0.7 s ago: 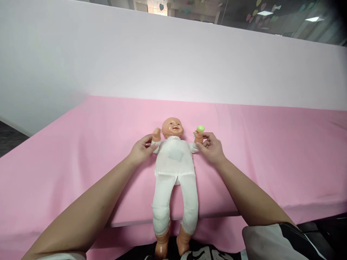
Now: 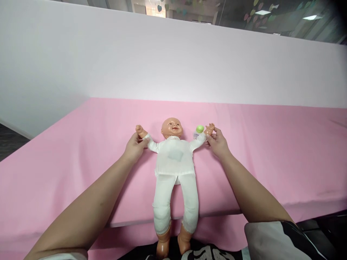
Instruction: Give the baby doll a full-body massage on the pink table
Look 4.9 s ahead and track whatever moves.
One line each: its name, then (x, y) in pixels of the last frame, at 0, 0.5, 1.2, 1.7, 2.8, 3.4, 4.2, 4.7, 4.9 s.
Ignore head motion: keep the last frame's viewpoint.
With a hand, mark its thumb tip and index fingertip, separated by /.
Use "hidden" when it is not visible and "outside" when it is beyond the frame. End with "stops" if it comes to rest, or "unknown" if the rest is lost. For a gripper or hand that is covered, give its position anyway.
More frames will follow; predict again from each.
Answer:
left hand: (151, 139)/(147, 137) (149, 137)/(144, 133) (160, 147)/(159, 141) (144, 133)/(144, 137) (143, 134)/(141, 140) (164, 149)/(168, 141) (143, 138)/(137, 133) (163, 149)/(159, 134) (164, 149)/(162, 135)
right hand: (204, 135)/(209, 127) (206, 137)/(213, 128) (195, 145)/(193, 139) (211, 132)/(210, 141) (210, 134)/(211, 135) (189, 148)/(186, 143) (206, 142)/(211, 135) (189, 150)/(188, 143) (188, 151)/(186, 145)

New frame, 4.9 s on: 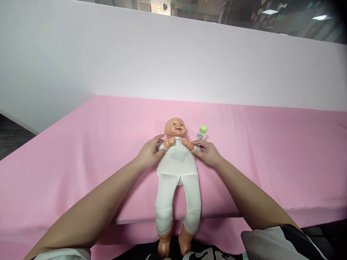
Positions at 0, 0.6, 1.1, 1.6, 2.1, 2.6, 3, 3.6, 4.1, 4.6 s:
baby doll in white outfit: (178, 167) (178, 167) (178, 167) (177, 167) (177, 166) (177, 167) (178, 166) (178, 167) (181, 163) (184, 152)
left hand: (167, 149)/(165, 135) (147, 138)/(145, 133) (164, 148)/(162, 134) (161, 145)/(161, 139) (146, 139)/(141, 133) (163, 146)/(160, 138) (177, 158)/(173, 142) (174, 168)/(178, 159) (171, 202)/(188, 189) (180, 180)/(190, 170)
right hand: (191, 151)/(190, 145) (209, 145)/(216, 134) (195, 147)/(193, 137) (197, 144)/(198, 133) (207, 139)/(210, 137) (207, 139)/(210, 134) (200, 146)/(198, 145) (198, 146)/(198, 142) (202, 139)/(204, 138) (210, 133)/(214, 128)

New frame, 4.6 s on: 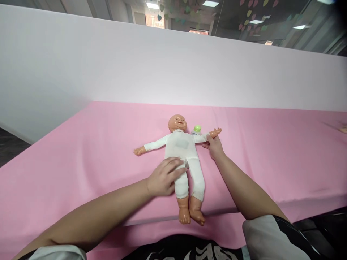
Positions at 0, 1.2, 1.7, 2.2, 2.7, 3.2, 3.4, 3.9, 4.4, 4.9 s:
left hand: (179, 180)/(188, 170) (181, 179)/(183, 160) (179, 176)/(187, 168) (177, 167)/(181, 155) (182, 185)/(191, 178) (177, 165)/(177, 152) (179, 172)/(182, 157) (181, 183)/(190, 173) (173, 158)/(175, 151) (181, 188)/(192, 180)
right hand: (206, 135)/(209, 130) (197, 141)/(199, 130) (206, 137)/(212, 131) (195, 144)/(196, 135) (209, 136)/(210, 134) (192, 148)/(188, 142) (196, 141)/(197, 137) (208, 135)/(208, 136) (194, 148)/(188, 139) (205, 137)/(207, 132)

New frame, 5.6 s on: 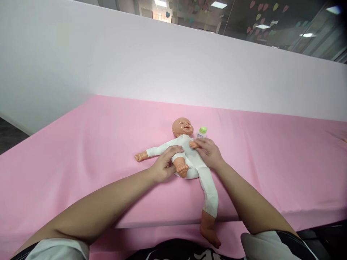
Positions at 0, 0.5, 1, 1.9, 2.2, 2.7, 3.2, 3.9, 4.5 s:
baby doll in white outfit: (189, 162) (189, 161) (189, 161) (189, 161) (189, 161) (189, 161) (189, 162) (190, 161) (175, 157)
left hand: (182, 167)/(185, 151) (187, 184)/(192, 167) (185, 183)/(193, 171) (187, 207)/(201, 194) (189, 199)/(198, 182) (181, 166)/(184, 151) (187, 204)/(200, 189) (184, 179)/(191, 172) (166, 148)/(161, 137)
right hand: (198, 148)/(194, 140) (209, 139)/(211, 131) (216, 138)/(219, 132) (216, 139)/(223, 136) (216, 138)/(223, 133) (194, 153)/(190, 140) (213, 138)/(225, 128) (204, 146)/(204, 136) (192, 161)/(183, 147)

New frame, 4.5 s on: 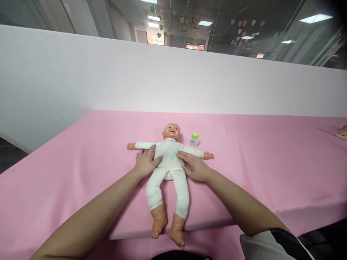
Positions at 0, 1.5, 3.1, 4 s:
left hand: (161, 156)/(155, 145) (157, 151)/(148, 141) (158, 153)/(158, 144) (157, 152)/(147, 140)
right hand: (185, 167)/(176, 154) (163, 205)/(156, 202) (164, 194)/(158, 185) (165, 224)/(160, 216)

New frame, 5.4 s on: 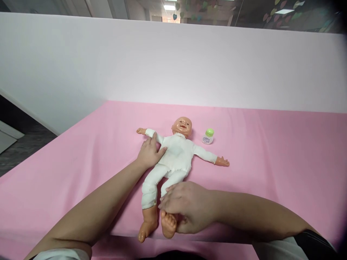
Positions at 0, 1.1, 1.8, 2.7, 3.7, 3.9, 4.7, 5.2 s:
left hand: (166, 147)/(155, 133) (165, 149)/(168, 141) (165, 147)/(159, 135) (166, 147)/(160, 134) (165, 148)/(171, 144) (165, 148)/(171, 143) (166, 146)/(160, 136) (164, 146)/(162, 143)
right hand: (169, 221)/(168, 216) (182, 165)/(181, 159) (166, 224)/(166, 213) (176, 178)/(177, 170) (183, 160)/(180, 147) (182, 161)/(180, 148) (183, 177)/(177, 166) (167, 221)/(162, 212)

